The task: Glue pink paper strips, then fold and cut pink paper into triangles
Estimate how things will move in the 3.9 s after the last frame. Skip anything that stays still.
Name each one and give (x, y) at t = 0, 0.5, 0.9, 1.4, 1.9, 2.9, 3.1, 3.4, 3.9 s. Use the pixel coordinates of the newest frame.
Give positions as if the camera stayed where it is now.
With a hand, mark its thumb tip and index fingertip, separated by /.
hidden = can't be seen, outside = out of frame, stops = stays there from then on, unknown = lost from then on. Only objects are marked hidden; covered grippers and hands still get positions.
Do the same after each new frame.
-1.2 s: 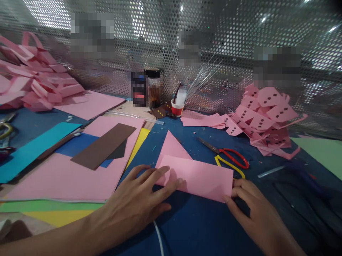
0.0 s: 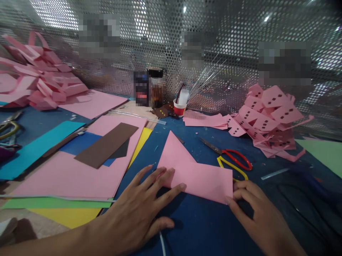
folded pink paper sheet: (188, 174) (187, 174) (187, 173) (187, 173) (187, 173) (187, 172) (184, 171) stops
left hand: (172, 226)/(185, 187) (173, 227)/(185, 187) (175, 226)/(185, 187) (176, 227)/(184, 187) (176, 227)/(184, 187) (176, 230)/(186, 193) (174, 230)/(187, 195) (175, 234)/(187, 194) (176, 234)/(186, 193)
right hand: (229, 197)/(232, 205) (229, 196)/(233, 204) (228, 196)/(234, 205) (228, 196)/(235, 205) (227, 195)/(235, 204) (231, 200)/(230, 196) (202, 196)/(200, 197) (189, 189)/(188, 190) (193, 191)/(188, 189)

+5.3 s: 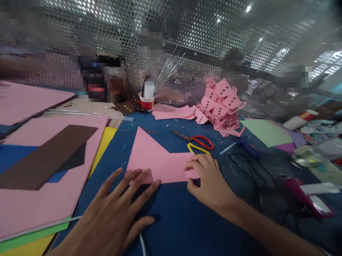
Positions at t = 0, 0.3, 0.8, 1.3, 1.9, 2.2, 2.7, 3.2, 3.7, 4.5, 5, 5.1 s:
folded pink paper sheet: (158, 163) (157, 163) (159, 162) (162, 163) (165, 162) (164, 163) (163, 163) stops
left hand: (154, 218)/(162, 184) (152, 217)/(161, 184) (149, 215)/(161, 184) (159, 182)/(160, 180) (160, 178)/(159, 178) (153, 180)/(159, 176) (149, 180)/(156, 174) (144, 180)/(151, 173) (142, 180)/(148, 173) (133, 180)/(141, 172) (127, 180)/(134, 173) (128, 179)/(134, 174)
right hand: (194, 177)/(186, 171) (200, 177)/(192, 171) (208, 175)/(197, 170) (193, 178)/(187, 181) stops

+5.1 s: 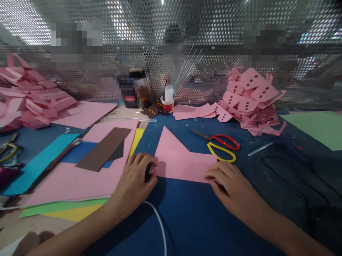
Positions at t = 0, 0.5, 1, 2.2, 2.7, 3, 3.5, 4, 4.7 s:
folded pink paper sheet: (180, 161) (180, 161) (180, 161) (180, 160) (184, 156) (185, 153) (185, 153) (184, 153) (184, 159)
left hand: (153, 171)/(157, 167) (153, 172)/(156, 167) (150, 171)/(156, 165) (165, 174)/(171, 174) (188, 175)/(189, 170) (188, 176)/(191, 168) (190, 176)/(191, 168) (186, 175)/(189, 168) (175, 173)/(183, 167)
right hand: (213, 180)/(206, 181) (213, 180)/(206, 181) (213, 180)/(206, 181) (212, 178)/(206, 180) (202, 178)/(205, 178) (206, 178)/(205, 177) (204, 179)/(205, 176) (212, 180)/(208, 176) (222, 182)/(212, 176)

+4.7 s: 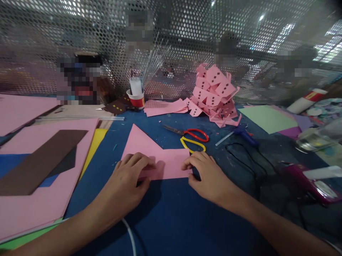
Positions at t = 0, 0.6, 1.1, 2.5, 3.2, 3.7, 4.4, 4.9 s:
folded pink paper sheet: (156, 158) (153, 160) (153, 159) (152, 161) (155, 161) (155, 168) (178, 160) (181, 156)
left hand: (146, 175)/(155, 166) (133, 178)/(142, 170) (130, 178)/(142, 169) (111, 176)/(132, 173) (143, 177)/(142, 151) (130, 161)/(135, 150) (153, 138)/(157, 125) (147, 136)/(147, 135)
right hand: (194, 174)/(185, 170) (196, 173)/(185, 171) (196, 174)/(185, 171) (200, 174)/(185, 170) (181, 169)/(178, 149) (193, 158)/(183, 157) (232, 145)/(225, 147) (248, 128)/(240, 128)

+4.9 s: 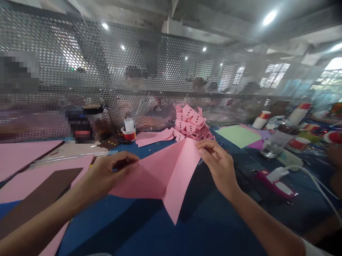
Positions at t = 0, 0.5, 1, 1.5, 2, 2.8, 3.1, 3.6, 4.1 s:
folded pink paper sheet: (165, 176) (146, 224) (148, 227) (150, 226) (152, 230) (152, 234) (151, 234) (152, 235) (151, 231)
left hand: (138, 165)/(139, 164) (127, 197)/(129, 199) (163, 170)/(165, 172) (165, 172)/(165, 175) (167, 176)/(168, 182) (164, 179)/(167, 182) (162, 181)/(166, 184) (161, 181)/(164, 184) (160, 175)/(161, 178)
right hand: (202, 150)/(199, 150) (185, 160)/(183, 151) (174, 169)/(171, 162) (172, 167)/(170, 166) (170, 172)/(168, 174) (169, 176)/(168, 178) (170, 177)/(168, 178) (168, 176)/(168, 177) (181, 162)/(179, 167)

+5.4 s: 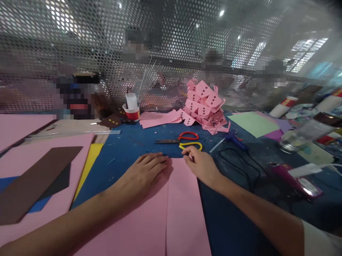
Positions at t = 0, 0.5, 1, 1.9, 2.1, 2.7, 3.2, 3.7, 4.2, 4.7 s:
folded pink paper sheet: (160, 216) (161, 215) (161, 215) (160, 216) (161, 214) (162, 215) (162, 218) (162, 219) (163, 219) (168, 216)
left hand: (162, 172)/(171, 165) (160, 174)/(173, 164) (163, 174)/(172, 164) (162, 175)/(173, 164) (161, 176)/(173, 164) (163, 180)/(172, 168) (162, 179)/(172, 170) (162, 179)/(172, 169) (159, 185)/(172, 171) (160, 197)/(172, 179)
right hand: (186, 157)/(183, 155) (187, 157)/(183, 155) (187, 157)/(183, 156) (189, 160)/(183, 158) (186, 156)/(185, 154) (187, 159)/(183, 153) (189, 165)/(183, 164) (191, 169)/(184, 169) (190, 168)/(185, 167) (190, 166)/(185, 165)

